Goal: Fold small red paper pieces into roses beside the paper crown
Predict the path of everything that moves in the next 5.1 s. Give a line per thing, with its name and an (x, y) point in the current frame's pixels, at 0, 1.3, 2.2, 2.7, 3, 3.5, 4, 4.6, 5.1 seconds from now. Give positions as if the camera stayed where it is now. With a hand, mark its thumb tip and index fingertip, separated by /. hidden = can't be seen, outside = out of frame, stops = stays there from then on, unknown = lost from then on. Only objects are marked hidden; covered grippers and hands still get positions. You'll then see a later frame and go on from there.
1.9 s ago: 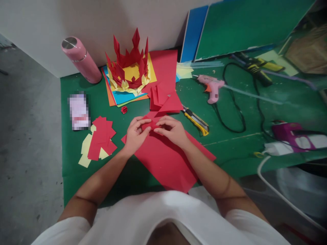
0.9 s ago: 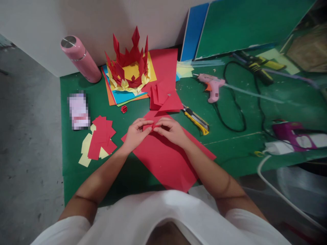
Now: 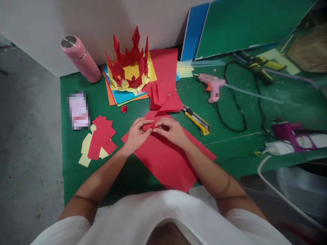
right hand: (152, 128)/(155, 129) (152, 126)/(156, 126) (153, 126)/(156, 126) (153, 127)/(154, 127) (152, 127)/(154, 128) (152, 128)/(152, 129) (151, 127)/(154, 129) (152, 126)/(156, 123) (156, 124)/(155, 124)

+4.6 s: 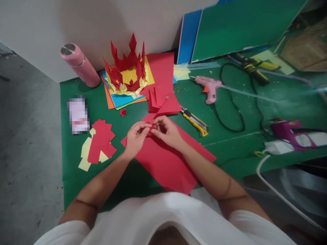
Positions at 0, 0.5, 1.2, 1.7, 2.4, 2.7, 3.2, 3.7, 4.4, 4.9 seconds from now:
left hand: (150, 127)/(151, 127) (148, 126)/(146, 123) (149, 127)/(148, 123) (150, 128)/(150, 124) (151, 127)/(149, 123) (150, 127)/(149, 123) (151, 128)/(146, 122) (150, 128)/(149, 123) (152, 129)/(146, 124) (150, 127)/(147, 120)
right hand: (151, 129)/(155, 125) (154, 126)/(154, 127) (149, 131)/(160, 136) (151, 131)/(155, 139) (155, 126)/(155, 138) (149, 131)/(162, 136) (151, 131)/(154, 138) (153, 129)/(151, 123) stops

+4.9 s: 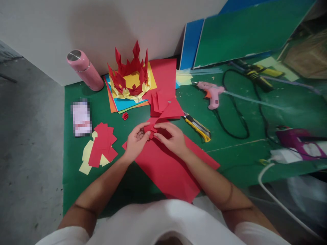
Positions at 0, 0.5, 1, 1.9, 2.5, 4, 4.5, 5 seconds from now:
left hand: (152, 131)/(149, 124) (152, 131)/(150, 124) (152, 132)/(150, 125) (153, 132)/(150, 127) (152, 135)/(151, 129) (154, 133)/(148, 128) (155, 134)/(147, 130) (155, 134)/(147, 131)
right hand: (154, 133)/(153, 128) (157, 132)/(152, 131) (156, 134)/(151, 132) (163, 127)/(156, 124) (155, 131)/(159, 137) stops

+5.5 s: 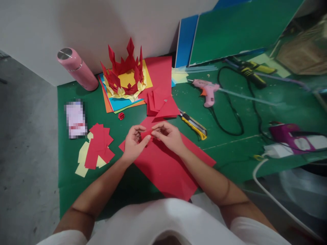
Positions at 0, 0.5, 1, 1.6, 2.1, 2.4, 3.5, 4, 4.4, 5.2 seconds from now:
left hand: (151, 135)/(144, 130) (150, 134)/(142, 132) (150, 132)/(146, 128) (147, 130)/(144, 127) (148, 136)/(150, 126) (149, 138)/(153, 127) (152, 134)/(151, 127) (150, 133)/(150, 128) (151, 134)/(153, 131) (149, 133)/(148, 127)

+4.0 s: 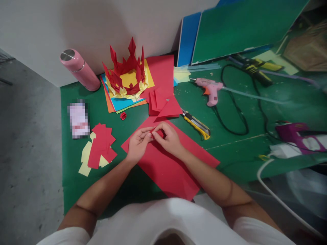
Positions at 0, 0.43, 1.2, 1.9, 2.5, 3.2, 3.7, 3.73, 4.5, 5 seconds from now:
left hand: (153, 132)/(152, 128) (154, 134)/(155, 130) (152, 132)/(150, 126) (153, 133)/(150, 131) (154, 133)/(150, 132) (156, 134)/(151, 138) (155, 132)/(150, 137) (154, 132)/(150, 137) (150, 129)/(152, 133) (149, 129)/(149, 131)
right hand: (153, 131)/(155, 133) (153, 133)/(156, 131) (153, 133)/(155, 129) (153, 132)/(155, 133) (154, 132)/(156, 134) (154, 132)/(160, 135) (153, 134)/(154, 126) (153, 134)/(155, 126) (155, 135)/(153, 133) (155, 135)/(152, 134)

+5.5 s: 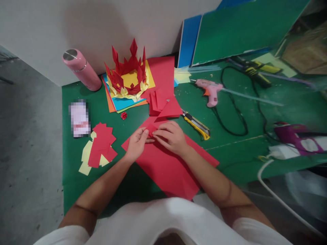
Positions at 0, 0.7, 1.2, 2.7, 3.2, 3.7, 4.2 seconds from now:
left hand: (151, 129)/(152, 132) (152, 131)/(154, 132) (153, 133)/(153, 134) stops
right hand: (155, 135)/(152, 135) (154, 133)/(153, 134) (155, 132)/(155, 134) (154, 133)/(157, 135) (154, 132)/(157, 136) (155, 134)/(158, 138) (157, 136)/(156, 141)

